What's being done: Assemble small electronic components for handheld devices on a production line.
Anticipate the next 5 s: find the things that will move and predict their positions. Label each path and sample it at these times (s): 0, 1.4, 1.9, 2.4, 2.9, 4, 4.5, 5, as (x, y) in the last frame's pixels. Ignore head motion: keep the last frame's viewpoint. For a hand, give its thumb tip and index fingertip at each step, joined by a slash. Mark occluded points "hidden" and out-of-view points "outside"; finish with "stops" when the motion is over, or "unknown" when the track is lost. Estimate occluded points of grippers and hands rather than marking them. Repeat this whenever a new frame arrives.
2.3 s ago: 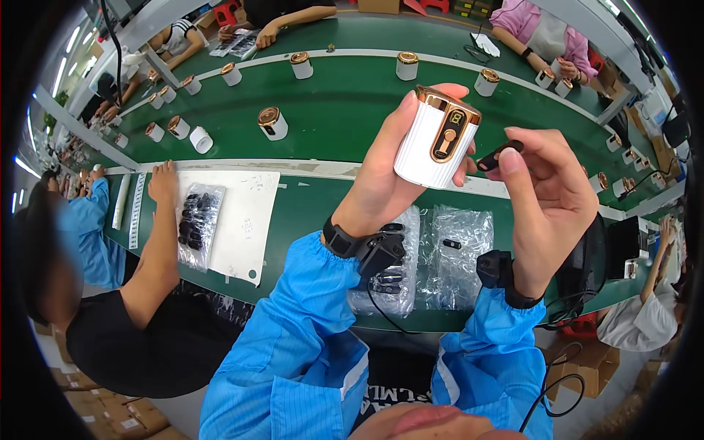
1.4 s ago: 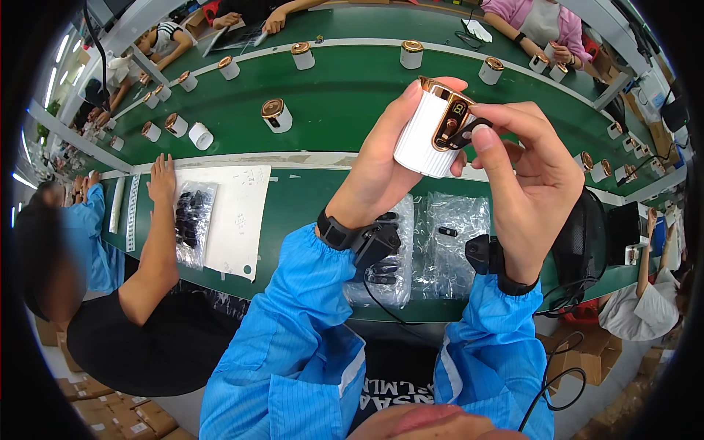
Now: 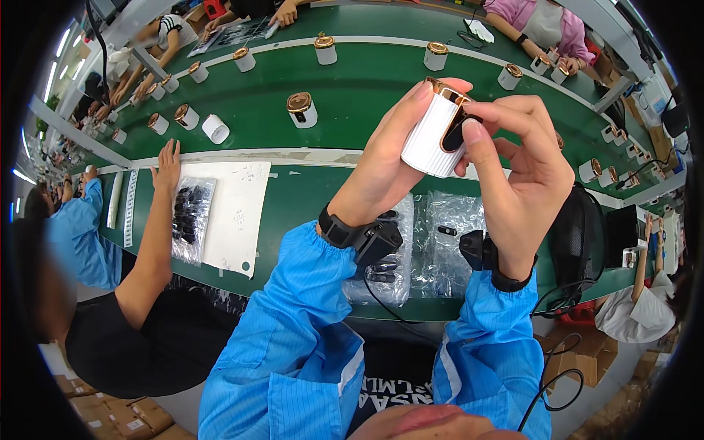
white device with gold cap: (439, 130) (443, 116) (459, 118) (473, 131) (486, 145) stops
white device with gold cap: (216, 130) (216, 130) (216, 130) (216, 130) (216, 130) (241, 115) (422, 163) (401, 162)
left hand: (414, 77)/(468, 84) (462, 134)/(449, 85) (473, 147)/(465, 86) (453, 110)/(431, 53) (494, 140)/(472, 174) (409, 100)/(388, 68) (459, 78)/(486, 77) (395, 58)/(445, 80)
right hand: (471, 125)/(472, 106) (472, 107)/(466, 84) (479, 113)/(470, 84) (439, 117)/(436, 97) (401, 126)/(390, 93) (274, 120)/(279, 82) (467, 136)/(495, 106) (453, 236)/(454, 226)

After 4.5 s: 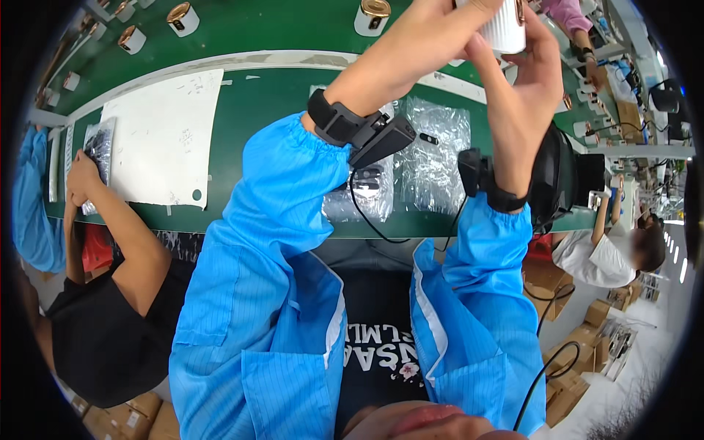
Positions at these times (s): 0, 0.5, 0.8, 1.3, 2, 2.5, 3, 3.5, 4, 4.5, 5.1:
white device with gold cap: (500, 24) (460, 32) (504, 11) hidden hidden hidden hidden hidden hidden (427, 17) (501, 58)
small black oval panel: (429, 139) (426, 141) (443, 138) (508, 37) (553, 42) (519, 32) (514, 32) (494, 55) (490, 32) hidden hidden
left hand: outside outside outside outside/(516, 3) outside/(501, 7) outside/(497, 9) outside/(507, 21) (475, 5)/(493, 28) (483, 31)/outside outside (409, 160)/(409, 127)
right hand: (481, 37)/(513, 18) (430, 149)/(432, 139) (441, 144)/(445, 134) (507, 62)/(516, 38) (533, 48)/(549, 24) (519, 40)/(523, 23) (513, 39)/(519, 21) (501, 38)/(486, 3) (496, 14)/outside (406, 14)/outside (449, 156)/(463, 153)

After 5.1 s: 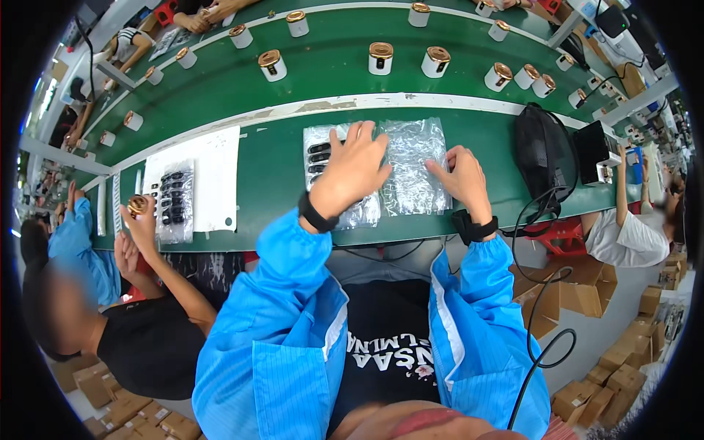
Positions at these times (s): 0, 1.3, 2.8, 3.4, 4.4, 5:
white device with gold cap: (272, 65) (272, 65) (272, 65) (272, 65) (272, 65) (357, 67)
small black oval panel: hidden hidden hidden (377, 110) (406, 135) (406, 135)
small black oval panel: hidden hidden hidden (380, 121) (409, 147) (409, 147)
clear plastic sheet: (416, 167) (319, 146) (315, 165) (379, 142) (398, 160) (398, 160)
left hand: (389, 169)/(383, 142) (289, 171)/(285, 155) (299, 168)/(275, 138) (329, 175)/(321, 144) (258, 23)/(292, 7) (371, 39)/(384, 45)
right hand: (434, 161)/(449, 156) (342, 131)/(342, 118) (307, 160)/(326, 139) (390, 131)/(381, 129) (356, 62)/(366, 33) (371, 64)/(369, 55)

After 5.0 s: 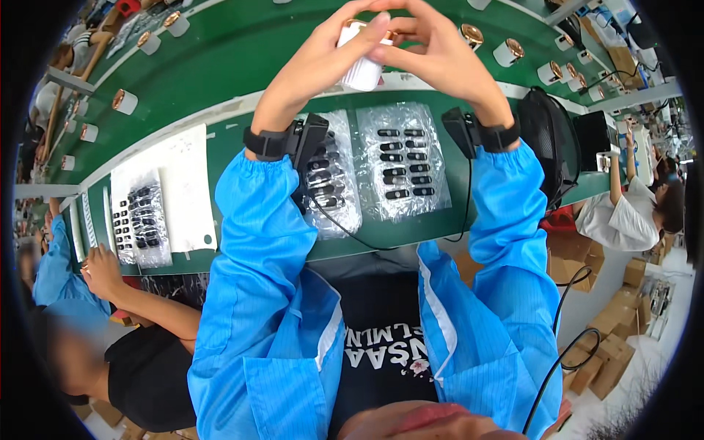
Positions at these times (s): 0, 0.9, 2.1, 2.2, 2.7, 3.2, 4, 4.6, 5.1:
white device with gold cap: (363, 55) (334, 40) (339, 38) (340, 36) (357, 45) (365, 50) (368, 56) (387, 17) (385, 23)
small black oval panel: (414, 133) (424, 131) outside outside (423, 7) (403, 13) (400, 22) (422, 6) (415, 9)
left hand: (381, 15)/(390, 21) outside outside/(387, 2) outside/(387, 2) outside/(401, 10) outside/(410, 17) outside/(408, 9) (410, 33)/outside (406, 30)/outside
right hand: (377, 48)/(371, 33) (429, 132)/(432, 122) (429, 14)/outside (427, 15)/outside (418, 27)/(417, 7) (399, 38)/(395, 17) (397, 33)/(393, 0) outside (412, 2)/outside

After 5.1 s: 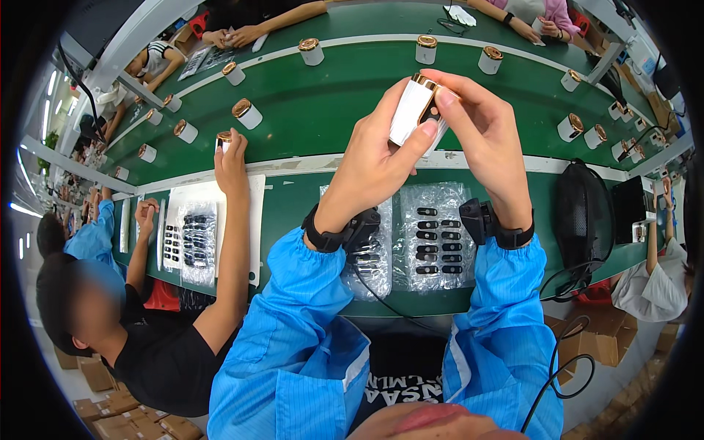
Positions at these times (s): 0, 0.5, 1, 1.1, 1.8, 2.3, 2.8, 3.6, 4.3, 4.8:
white device with gold cap: (418, 114) (422, 117) (420, 119) (420, 119) (420, 115) (420, 119) (417, 117) (457, 120) (488, 116) (511, 114)
white device with gold cap: (246, 113) (246, 113) (246, 113) (246, 113) (246, 113) (246, 113) (246, 113) (246, 113) (246, 113) (233, 170)
left hand: (434, 123)/(419, 83) (421, 112)/(421, 83) (428, 125)/(421, 84) (429, 127)/(420, 84) (421, 118)/(406, 77) (421, 117)/(412, 85) (430, 128)/(413, 80) (441, 145)/(419, 82) (389, 101)/(390, 87) (368, 86)/(358, 72)
right hand: (441, 93)/(424, 77) (441, 90)/(423, 79) (442, 95)/(425, 78) (443, 96)/(427, 77) (437, 118)/(423, 67) (464, 88)/(426, 78) (445, 97)/(422, 77) (452, 107)/(448, 91) (340, 118)/(317, 82) (342, 134)/(335, 94)

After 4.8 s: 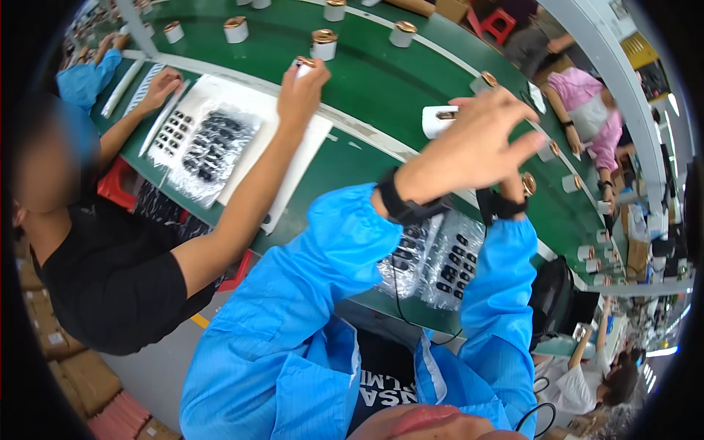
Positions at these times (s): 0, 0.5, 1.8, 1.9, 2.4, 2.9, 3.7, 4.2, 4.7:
white device with gold cap: (441, 121) (539, 203) (546, 182) (551, 188) (535, 151) (530, 172) (541, 187) (540, 196) (540, 197)
small black oval panel: (477, 257) (477, 257) (543, 220) (554, 199) (549, 179) (576, 186) (575, 212) (563, 210) (560, 208)
left hand: (543, 146)/(535, 127) (554, 159)/(556, 197) (530, 117)/(557, 154) (531, 119)/(561, 152) (513, 80)/(552, 117) (524, 110)/(548, 147) (539, 123)/(553, 160) (543, 135)/(552, 171) (544, 140)/(551, 172)
right hand: (452, 141)/(462, 106) (538, 238)/(548, 227) (530, 231)/(536, 229) (545, 211)/(552, 209) (541, 183)/(554, 159) (566, 194)/(573, 164) (574, 209)/(581, 201) (556, 208)/(566, 197) (552, 206)/(562, 194)

